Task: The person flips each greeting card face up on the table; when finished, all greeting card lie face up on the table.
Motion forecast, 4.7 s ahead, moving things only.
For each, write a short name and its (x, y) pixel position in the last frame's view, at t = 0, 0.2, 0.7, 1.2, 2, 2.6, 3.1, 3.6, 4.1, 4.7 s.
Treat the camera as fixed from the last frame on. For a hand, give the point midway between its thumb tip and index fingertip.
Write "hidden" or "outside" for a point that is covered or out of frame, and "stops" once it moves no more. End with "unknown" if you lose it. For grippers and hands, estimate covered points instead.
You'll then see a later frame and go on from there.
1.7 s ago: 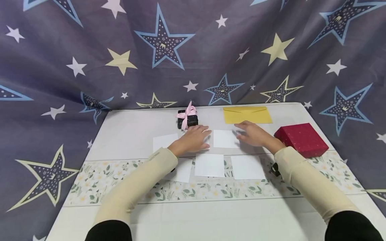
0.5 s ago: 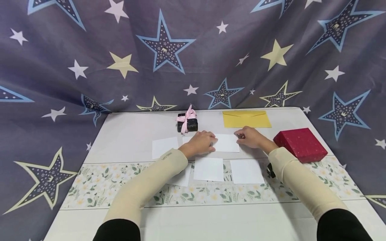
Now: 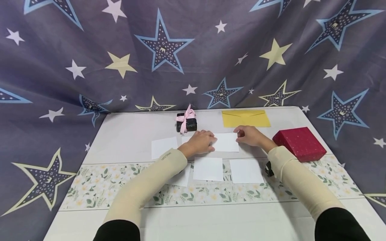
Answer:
left hand: (212, 144) (211, 141) (211, 137) (210, 136) (210, 136) (214, 139) (217, 142) (217, 145) (215, 144) (209, 147)
right hand: (231, 136) (232, 136) (236, 132) (237, 130) (233, 136) stops

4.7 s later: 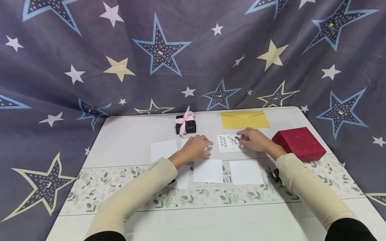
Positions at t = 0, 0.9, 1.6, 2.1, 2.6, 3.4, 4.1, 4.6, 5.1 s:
greeting card with pink carnations: (246, 172) (246, 172) (247, 172) (247, 172) (247, 172) (244, 163) (241, 160) (242, 164) (240, 166)
left hand: (208, 149) (227, 173) (231, 178) (231, 179) (230, 179) (225, 165) (224, 158) (223, 165) (224, 167)
right hand: (234, 138) (238, 154) (252, 163) (252, 163) (252, 163) (252, 157) (247, 157) (244, 158) (242, 160)

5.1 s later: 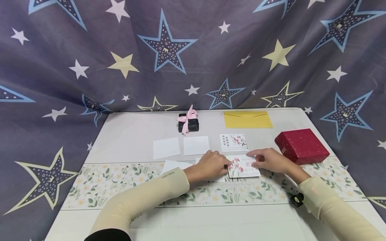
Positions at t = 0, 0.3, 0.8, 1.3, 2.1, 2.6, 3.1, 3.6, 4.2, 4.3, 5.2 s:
left hand: (226, 167) (223, 168) (224, 170) (223, 170) (202, 153) (183, 146) (182, 150) (184, 150) (184, 151) (184, 150) (180, 145)
right hand: (245, 160) (243, 160) (243, 162) (242, 162) (233, 150) (220, 141) (208, 139) (204, 140) (204, 139) stops

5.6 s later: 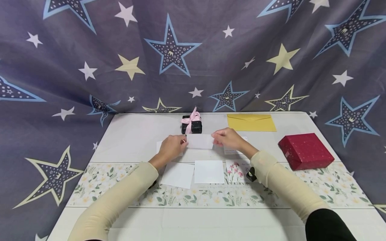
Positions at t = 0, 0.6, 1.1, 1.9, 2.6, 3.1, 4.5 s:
left hand: (183, 143) (189, 138) (194, 143) (195, 145) (192, 145) (189, 152) (197, 175)
right hand: (208, 136) (210, 141) (210, 144) (210, 146) (211, 146) (215, 148) (217, 164)

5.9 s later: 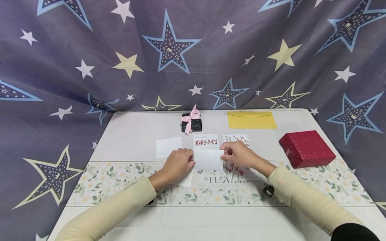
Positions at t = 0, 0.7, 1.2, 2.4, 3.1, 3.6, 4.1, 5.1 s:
greeting card with sunflowers: (208, 159) (208, 154) (209, 157) (208, 166) (209, 167) (208, 168) (204, 168) (204, 168)
left hand: (190, 160) (192, 153) (193, 155) (194, 164) (193, 167) (190, 165) (174, 151) (154, 153)
right hand: (217, 155) (217, 150) (216, 160) (214, 171) (214, 172) (213, 169) (204, 157) (178, 138)

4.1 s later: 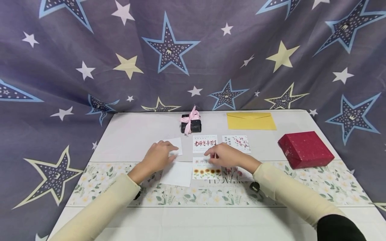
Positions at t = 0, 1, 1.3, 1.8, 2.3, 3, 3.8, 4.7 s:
left hand: (173, 152) (153, 154) (154, 153) (154, 154) (153, 153) (154, 154) (152, 153) (153, 145)
right hand: (203, 158) (178, 139) (176, 140) (179, 141) (176, 139) stops

